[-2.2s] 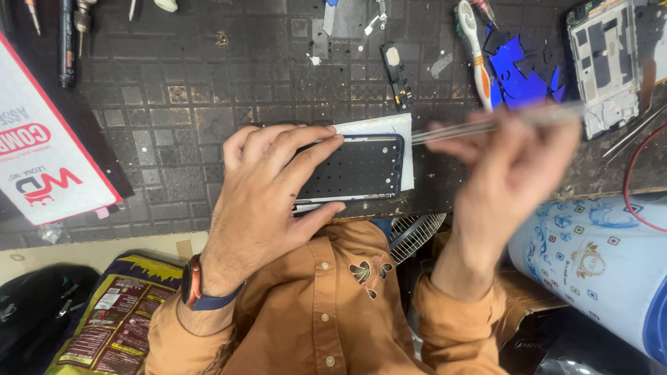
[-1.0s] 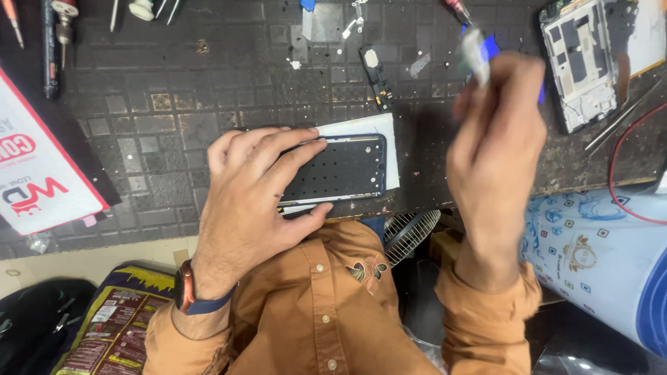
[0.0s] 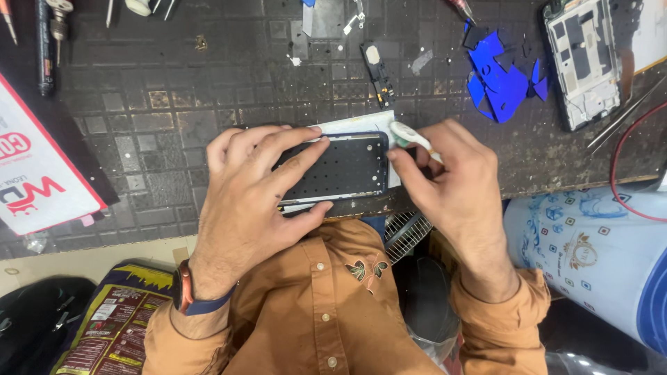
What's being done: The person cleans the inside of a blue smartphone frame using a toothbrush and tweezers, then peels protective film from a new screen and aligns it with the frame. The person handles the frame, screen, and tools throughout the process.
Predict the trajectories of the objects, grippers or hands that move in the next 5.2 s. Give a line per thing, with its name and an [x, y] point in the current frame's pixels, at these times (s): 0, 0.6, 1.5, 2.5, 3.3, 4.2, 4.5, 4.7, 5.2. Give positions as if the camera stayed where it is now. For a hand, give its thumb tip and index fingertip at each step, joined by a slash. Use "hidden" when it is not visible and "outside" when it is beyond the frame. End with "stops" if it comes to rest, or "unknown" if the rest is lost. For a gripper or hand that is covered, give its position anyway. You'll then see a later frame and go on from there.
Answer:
white and orange toothbrush: [443, 160] [429, 162] [456, 156] [382, 148] [333, 148] [499, 191] [461, 208] [443, 227] [401, 183]
blue smartphone frame: [317, 168] [317, 168] [314, 172] [319, 172] [301, 168] [313, 165] stops
left hand: [326, 207]/[325, 145] [325, 207]/[324, 145] [324, 210]/[309, 142] [336, 211]/[237, 133] [286, 216]/[209, 128] [280, 215]/[202, 130] [282, 210]/[204, 129] [282, 207]/[191, 129] [283, 214]/[216, 134]
right hand: [397, 152]/[411, 143] [390, 139]/[409, 141] [420, 154]/[411, 146] [352, 158]/[324, 147] [307, 164]/[278, 151] [455, 176]/[446, 163] [430, 195]/[429, 189] [416, 220]/[405, 204] [356, 179]/[361, 142]

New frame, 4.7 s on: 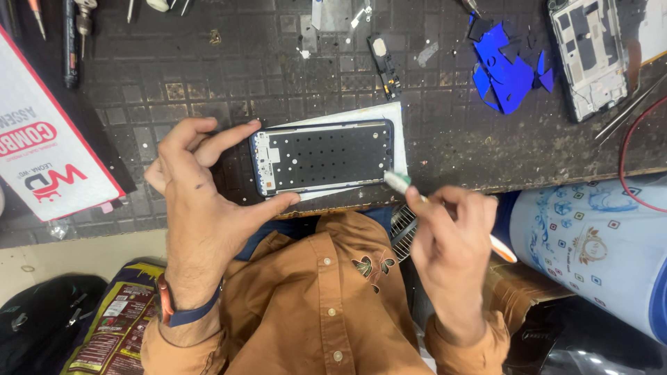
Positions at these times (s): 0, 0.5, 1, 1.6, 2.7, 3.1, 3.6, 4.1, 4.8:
white and orange toothbrush: [450, 217] [408, 170] [370, 136] [353, 115] [383, 241] [361, 299] [370, 245] [358, 259] [360, 286]
blue smartphone frame: [323, 157] [325, 158] [321, 162] [351, 157] [202, 173] [216, 157] [218, 146] [258, 152] [252, 156]
left hand: [293, 196]/[207, 118] [294, 203]/[231, 123] [290, 202]/[207, 133] [337, 211]/[372, 205] [143, 250]/[210, 108] [150, 220]/[245, 97] [156, 228]/[254, 93] [206, 209]/[308, 76] [165, 166]/[313, 70]
right hand: [424, 210]/[413, 193] [365, 168]/[371, 130] [321, 194]/[327, 119] [348, 144]/[346, 129] [365, 224]/[372, 206] [349, 280]/[339, 277] [362, 240]/[351, 224] [344, 254]/[329, 236] [341, 274]/[319, 252]

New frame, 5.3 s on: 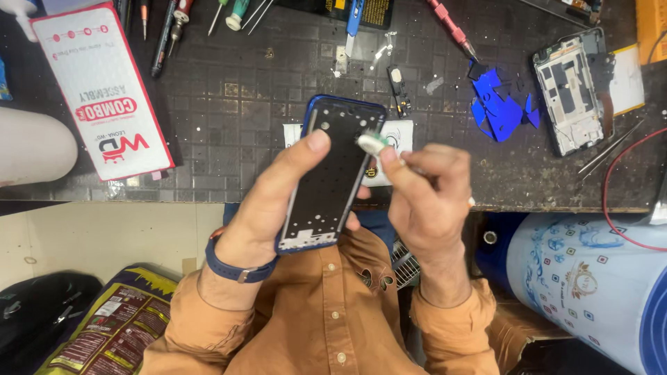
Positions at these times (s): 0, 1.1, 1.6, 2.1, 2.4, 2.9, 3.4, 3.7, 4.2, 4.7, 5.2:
white and orange toothbrush: [417, 172] [389, 238] [383, 281] [409, 279] [411, 244] [427, 284] [468, 234] [448, 220] [537, 191] [550, 184] [506, 163]
blue smartphone frame: [329, 173] [334, 172] [350, 181] [349, 188] [345, 195] [332, 226] [358, 256] [367, 237] [350, 221] [341, 221] [348, 157]
left hand: [315, 134]/[361, 141] [319, 137]/[369, 126] [347, 149]/[388, 138] [343, 157]/[386, 144] [334, 168]/[381, 149] [296, 197]/[373, 170] [327, 254]/[399, 215] [346, 261]/[377, 238] [298, 166]/[392, 165] [302, 162]/[383, 171] [347, 187]/[342, 151]
right hand: [398, 168]/[385, 157] [369, 234]/[357, 227] [377, 281]/[355, 265] [389, 278]/[380, 266] [388, 238]/[386, 237] [412, 275]/[420, 264] [420, 214]/[438, 199] [415, 187]/[428, 189] [530, 168]/[504, 184] [517, 163]/[534, 163] [496, 160]/[506, 139]

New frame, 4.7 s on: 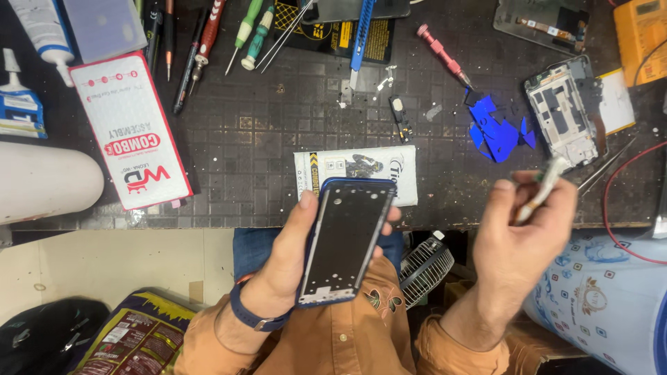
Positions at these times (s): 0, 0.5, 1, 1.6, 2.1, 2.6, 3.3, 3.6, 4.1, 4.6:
white and orange toothbrush: [536, 202] [498, 184] [495, 181] [505, 48] [484, 7] [484, 3] [493, 21] stops
blue smartphone frame: [345, 242] [349, 183] [357, 174] stops
white and red WD Combo sleeve: [130, 131] [130, 131] [130, 131] [130, 131] [130, 131] [126, 110] [157, 120] [151, 118] [352, 129] [422, 147]
left hand: [308, 187]/[382, 194] [350, 210]/[344, 177] [393, 209]/[390, 143] [401, 212]/[398, 147] [396, 234]/[389, 167] [202, 151]/[96, 138] [202, 162]/[112, 127] [193, 164]/[106, 122] [331, 188]/[300, 97] [319, 152]/[368, 144]
right hand: [504, 183]/[519, 183] [485, 182]/[493, 162] [483, 177]/[488, 158] [497, 55]/[490, 34] [490, 11]/outside [494, 0]/outside [492, 1]/outside [502, 7]/outside [377, 116]/[363, 95] [429, 170]/[461, 136]

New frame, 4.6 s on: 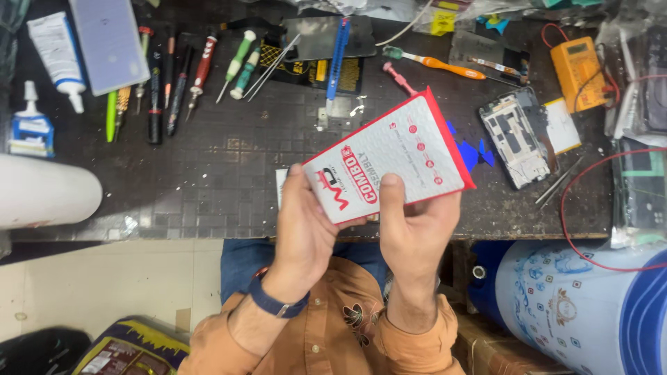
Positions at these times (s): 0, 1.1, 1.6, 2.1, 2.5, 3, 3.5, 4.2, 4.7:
white and red WD Combo sleeve: [386, 158] [505, 162] [521, 157] [269, 114] [209, 121] stops
new phone screen with flex cable: hidden [366, 187] [345, 198] [319, 241] [329, 225] [347, 281] [332, 298] [341, 300] [342, 290]
left hand: [299, 167]/[342, 160] [328, 188]/[344, 178] [303, 216]/[307, 194] [299, 278]/[300, 235] [317, 258]/[308, 225] [314, 241]/[330, 206] [320, 219]/[330, 227] [338, 230]/[349, 227] [331, 228]/[369, 236]
right hand: [392, 177]/[417, 148] [558, 186]/[551, 115] [589, 167]/[573, 122] [317, 114]/[309, 103] [375, 206]/[363, 184] [358, 259]/[347, 241] [342, 280]/[329, 261] [352, 286]/[346, 274] [357, 290]/[354, 284]

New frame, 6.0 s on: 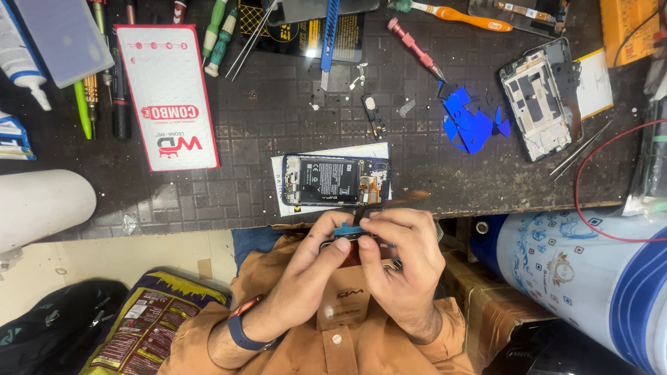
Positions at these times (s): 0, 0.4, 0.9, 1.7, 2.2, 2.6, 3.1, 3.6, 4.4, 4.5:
new phone screen with flex cable: [346, 285] [335, 284] [330, 286] [328, 286] [328, 286] [338, 286] [337, 292] stops
blue utility knife: [329, 35] [329, 35] [329, 35] [331, 10] [455, 105] [455, 249] [445, 256] [455, 272] [433, 273] [432, 275]
left hand: [344, 242]/[359, 234] [318, 227]/[351, 225] [307, 219]/[349, 229] [305, 225]/[330, 223] [309, 229]/[332, 223] [333, 235]/[350, 229] [334, 241]/[359, 234] [340, 249]/[354, 240] [349, 253]/[354, 247] [349, 253]/[354, 247]
right hand: [363, 232]/[370, 222] [390, 230]/[399, 216] [476, 187]/[480, 179] [321, 49]/[344, 34] [439, 114]/[442, 103] [412, 254]/[421, 247] [422, 249]/[418, 221] [408, 265]/[413, 244] [368, 251]/[390, 246] [370, 253]/[389, 248]

